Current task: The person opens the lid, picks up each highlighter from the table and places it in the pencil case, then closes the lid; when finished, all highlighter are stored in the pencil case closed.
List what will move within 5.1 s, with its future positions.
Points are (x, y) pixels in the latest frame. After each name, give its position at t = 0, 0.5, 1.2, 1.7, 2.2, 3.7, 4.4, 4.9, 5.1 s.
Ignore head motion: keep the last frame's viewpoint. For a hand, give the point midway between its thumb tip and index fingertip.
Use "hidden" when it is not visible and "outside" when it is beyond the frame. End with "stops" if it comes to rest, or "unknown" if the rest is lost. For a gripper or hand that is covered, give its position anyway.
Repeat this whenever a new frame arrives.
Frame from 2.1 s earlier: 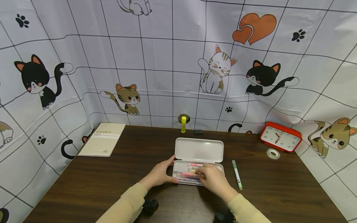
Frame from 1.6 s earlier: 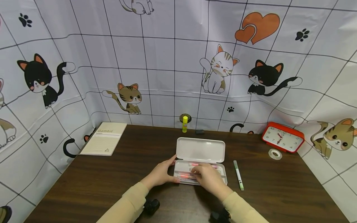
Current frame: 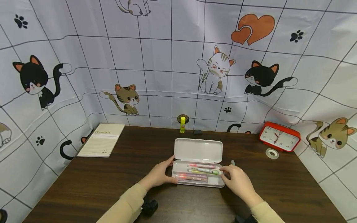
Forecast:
green and white highlighter: (233, 164) (237, 175) (238, 175) (238, 175) (238, 173) (208, 172) (195, 178) (192, 179) (192, 179)
right hand: (218, 173) (232, 173) (234, 174) (237, 177) (238, 176) (211, 174) (195, 178) (191, 178) (191, 178)

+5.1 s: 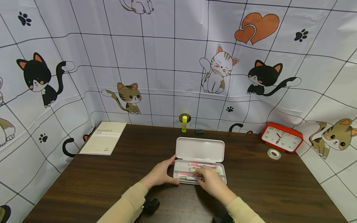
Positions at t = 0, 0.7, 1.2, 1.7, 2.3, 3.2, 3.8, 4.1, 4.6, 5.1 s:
right hand: (193, 177) (205, 171) (217, 166) (221, 163) (220, 161) (221, 158) (225, 154) (226, 154) (224, 157) (223, 162)

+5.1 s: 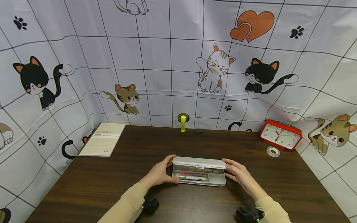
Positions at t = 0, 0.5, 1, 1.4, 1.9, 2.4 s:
right hand: (221, 161) (219, 166) (219, 169) stops

